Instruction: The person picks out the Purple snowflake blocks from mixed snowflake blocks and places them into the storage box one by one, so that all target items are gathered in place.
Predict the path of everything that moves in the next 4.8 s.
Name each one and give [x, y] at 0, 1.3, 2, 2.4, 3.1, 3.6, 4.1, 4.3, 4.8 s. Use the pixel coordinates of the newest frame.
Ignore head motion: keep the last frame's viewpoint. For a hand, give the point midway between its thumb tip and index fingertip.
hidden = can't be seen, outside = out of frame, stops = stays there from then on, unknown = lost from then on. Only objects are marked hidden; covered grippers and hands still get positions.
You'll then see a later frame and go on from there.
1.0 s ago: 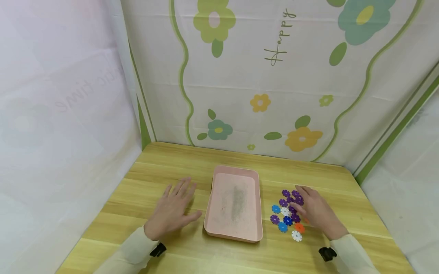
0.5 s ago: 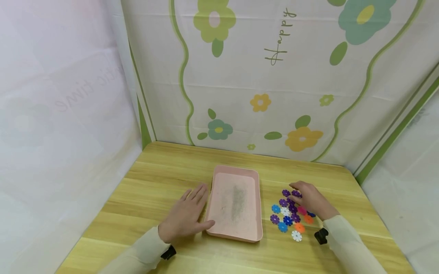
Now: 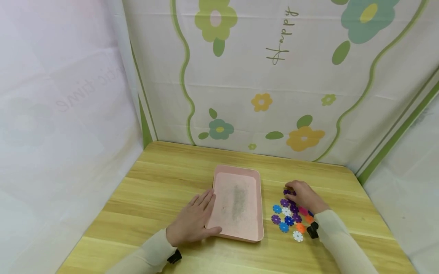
purple snowflake block: [287, 193] [287, 190] [256, 179] [234, 176] [222, 177] stops
right hand: [286, 194] [288, 189] [257, 178] [236, 175] [223, 176] [225, 175] [247, 178] [259, 185] [274, 214]

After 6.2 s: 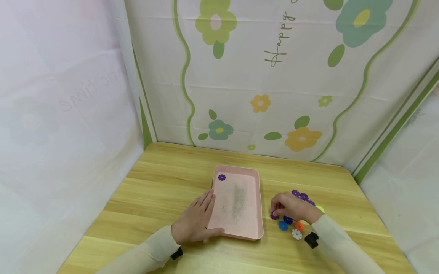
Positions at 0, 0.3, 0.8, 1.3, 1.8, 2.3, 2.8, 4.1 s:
purple snowflake block: [274, 215] [272, 207] [262, 193] [237, 187] [222, 183] stops
right hand: [273, 216] [274, 208] [264, 194] [240, 186] [225, 183] [224, 184] [227, 183] [284, 200]

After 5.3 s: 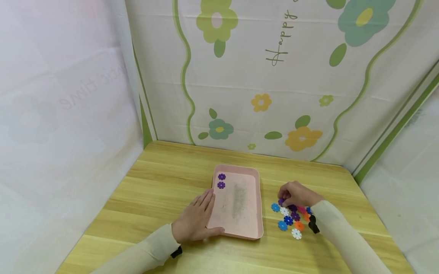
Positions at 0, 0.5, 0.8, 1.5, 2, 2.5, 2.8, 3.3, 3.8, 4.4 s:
purple snowflake block: [282, 202] [282, 200] [279, 196] [245, 188] [224, 192] [221, 194] stops
right hand: [282, 205] [283, 200] [282, 195] [248, 186] [226, 190] [223, 193] [223, 193] [239, 188] [273, 192] [297, 220]

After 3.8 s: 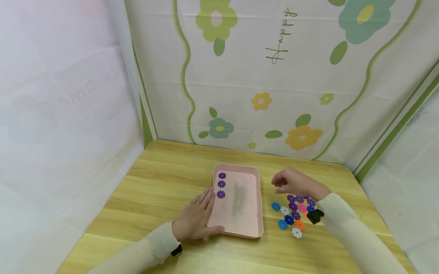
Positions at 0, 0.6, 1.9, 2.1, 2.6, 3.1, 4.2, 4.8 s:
purple snowflake block: [296, 215] [295, 215] [295, 213] [295, 214] [284, 202] [254, 194] [221, 204] [219, 207]
right hand: [273, 191] [297, 218] [295, 218] [296, 215] [287, 203] [256, 194] [221, 203] [228, 198]

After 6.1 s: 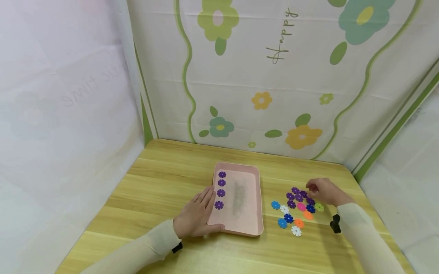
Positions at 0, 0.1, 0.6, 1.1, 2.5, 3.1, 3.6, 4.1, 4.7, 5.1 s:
purple snowflake block: [303, 194] [303, 194] [303, 194] [303, 192] [259, 193] [226, 211] [219, 218] stops
right hand: [309, 195] [308, 196] [305, 197] [305, 196] [263, 192] [229, 209] [221, 216] [223, 212] [264, 190] [290, 188]

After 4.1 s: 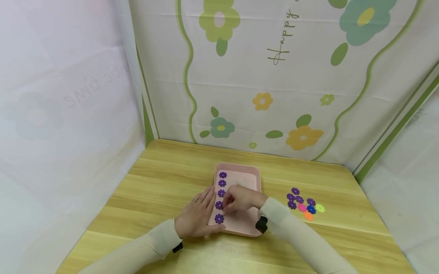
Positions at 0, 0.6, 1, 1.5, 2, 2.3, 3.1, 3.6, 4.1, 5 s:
purple snowflake block: [295, 191] [295, 191] [295, 191] [295, 191] [295, 190] [295, 189] [287, 179] [265, 170] [251, 173] [248, 178]
right hand: [224, 212] [265, 191] [291, 188] [299, 192] [297, 194] [297, 194] [290, 179] [268, 169] [252, 172] [252, 175]

